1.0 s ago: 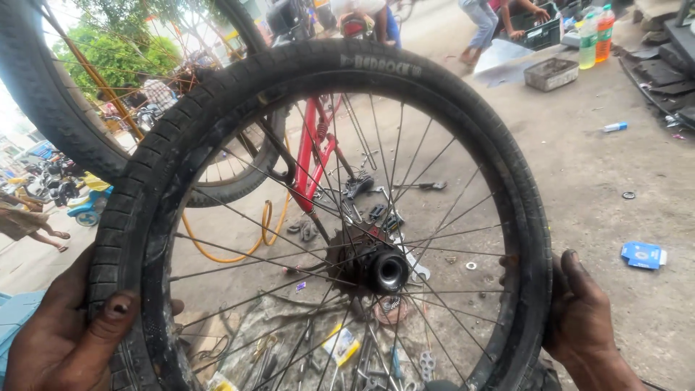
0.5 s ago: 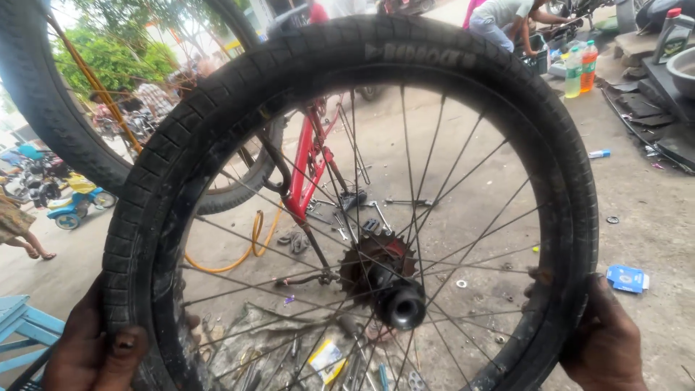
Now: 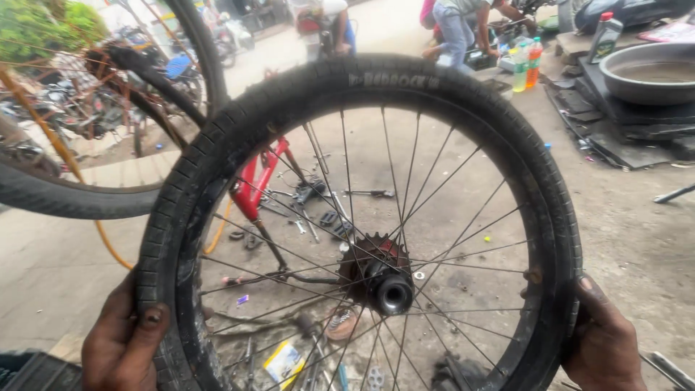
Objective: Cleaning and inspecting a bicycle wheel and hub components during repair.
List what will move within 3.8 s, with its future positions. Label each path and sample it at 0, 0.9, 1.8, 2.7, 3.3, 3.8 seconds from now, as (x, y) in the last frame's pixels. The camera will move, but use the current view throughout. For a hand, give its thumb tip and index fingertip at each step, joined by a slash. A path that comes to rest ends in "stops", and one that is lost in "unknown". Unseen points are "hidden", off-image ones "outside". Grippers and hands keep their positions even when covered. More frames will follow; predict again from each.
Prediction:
bicycle wheel with black tire and sprocket: (365, 264) (478, 296) (502, 363) (485, 316) (483, 270) (426, 268)
left hand: (160, 305)/(155, 265) (308, 233)/(327, 234) (390, 302)/(383, 288) (396, 311)/(397, 330) (384, 296)/(372, 294) (280, 343)/(259, 319)
right hand: (587, 277)/(548, 264) (686, 252)/(635, 254) (663, 381)/(656, 385) (608, 348)/(622, 380) (627, 302)/(622, 321) (691, 316)/(608, 312)

